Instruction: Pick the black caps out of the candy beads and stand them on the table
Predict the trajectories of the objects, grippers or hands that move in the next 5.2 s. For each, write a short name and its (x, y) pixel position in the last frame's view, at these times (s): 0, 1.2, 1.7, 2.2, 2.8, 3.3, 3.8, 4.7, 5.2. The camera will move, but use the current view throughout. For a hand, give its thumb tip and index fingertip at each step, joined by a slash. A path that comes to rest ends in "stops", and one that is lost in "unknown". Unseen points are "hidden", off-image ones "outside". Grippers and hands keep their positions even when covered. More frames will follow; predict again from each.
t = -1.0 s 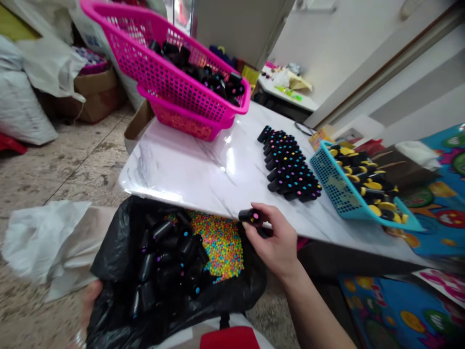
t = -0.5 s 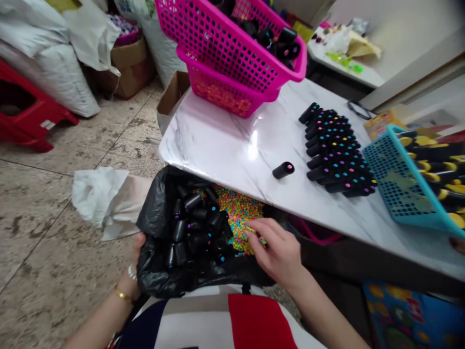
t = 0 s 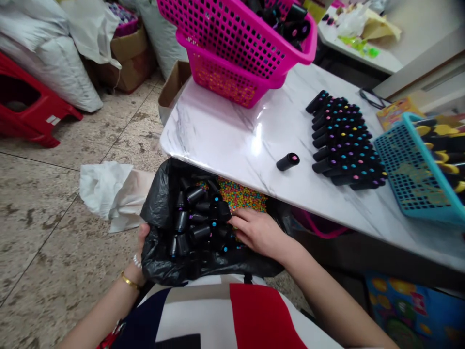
black cap with blue dot: hidden (255, 224) (259, 225) (284, 229) (260, 225) (266, 230) (267, 219) (293, 217) (303, 181)
right hand: (238, 231)/(227, 223) (256, 228)/(248, 216) (261, 225)/(251, 218) (281, 233)/(278, 221) (269, 231)/(260, 221) (264, 234)/(266, 223) (275, 225)/(268, 214) (283, 220)/(291, 209) (281, 179)/(313, 149)

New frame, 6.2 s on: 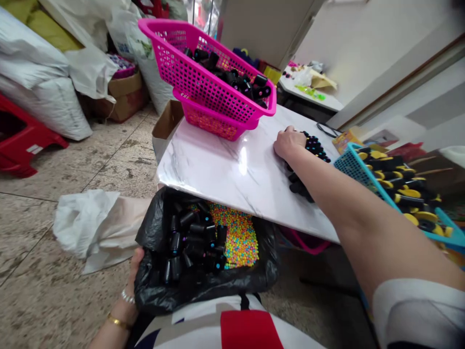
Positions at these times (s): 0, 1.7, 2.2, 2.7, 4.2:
black cap with blue dot: hidden (249, 241) (260, 224) (238, 240) (274, 178)
left hand: (144, 247)/(160, 237) (159, 243)/(160, 239) (157, 243)/(156, 240) stops
right hand: (275, 136)/(284, 135) (250, 245)/(250, 229) (256, 233)/(257, 219) (241, 245)/(236, 236) (237, 247)/(229, 236)

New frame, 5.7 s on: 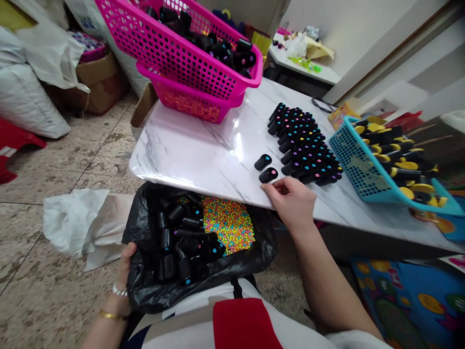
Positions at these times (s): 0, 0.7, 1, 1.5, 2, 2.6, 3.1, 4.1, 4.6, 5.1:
black cap with blue dot: hidden hidden hidden hidden hidden (233, 225) (228, 232) (247, 231) (274, 184) (274, 184)
right hand: (267, 185)/(275, 191) (220, 243)/(214, 239) (219, 237)/(208, 228) (217, 244)/(202, 243) (215, 240)/(195, 249) (228, 233)/(227, 222) (236, 234)/(221, 221) (248, 237)/(246, 223) (272, 200)/(279, 209) (225, 257)/(212, 248)

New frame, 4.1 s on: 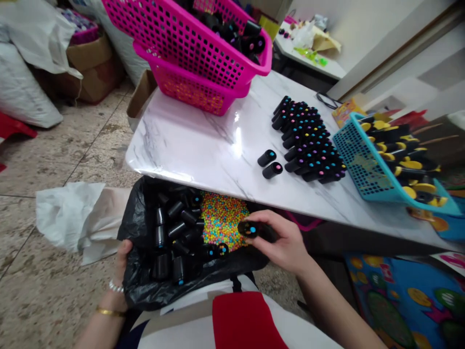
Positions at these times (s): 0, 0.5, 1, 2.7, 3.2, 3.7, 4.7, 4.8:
black cap with blue dot: (248, 229) (277, 180) stops
black cap with blue dot: (222, 250) (222, 250) (222, 249) (294, 197) (267, 218) (241, 238) (290, 180) (290, 180)
right hand: (250, 235)/(248, 221) (275, 198)/(281, 207) (225, 255)/(212, 245) (294, 199)/(296, 190) (236, 231)/(228, 227) (243, 246)/(236, 234) (274, 218)/(275, 209) (232, 250)/(227, 248)

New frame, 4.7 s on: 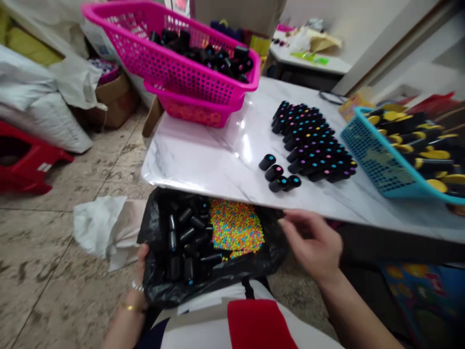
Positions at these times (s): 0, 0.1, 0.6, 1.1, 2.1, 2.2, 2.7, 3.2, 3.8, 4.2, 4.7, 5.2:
black cap with blue dot: (267, 162) (267, 162) (267, 162) (267, 162) (267, 162) (267, 162) (267, 162) (267, 162) (267, 162) (267, 162) (270, 148) (274, 141)
black cap with blue dot: (278, 183) (278, 183) (278, 183) (278, 183) (278, 183) (278, 183) (278, 183) (278, 183) (278, 183) (278, 183) (273, 175) (271, 162)
black cap with blue dot: (292, 182) (292, 182) (292, 182) (292, 182) (292, 182) (292, 182) (292, 182) (292, 182) (292, 182) (292, 182) (284, 170) (283, 162)
black cap with blue dot: hidden hidden (224, 246) (237, 237) (240, 232) (241, 234) (231, 239) (252, 229) (260, 184) (259, 174) (260, 156) hidden
left hand: (147, 244)/(166, 244) (147, 242)/(169, 239) (145, 244)/(166, 241) (145, 244)/(162, 240) (148, 235)/(148, 226) (144, 235)/(134, 220) (135, 234)/(129, 221) (169, 220)/(167, 202) (256, 189)/(257, 180) (265, 187)/(247, 184) (263, 168)/(254, 160) (267, 150)/(261, 144)
right hand: (275, 220)/(276, 211) (238, 254)/(234, 252) (227, 250)/(213, 234) (244, 234)/(231, 231) (245, 238)/(234, 229) (246, 238)/(236, 229) (237, 238)/(228, 238) (254, 236)/(250, 222) (265, 196)/(266, 182) (284, 216)/(277, 202) (265, 204)/(261, 183) (262, 179)/(257, 169)

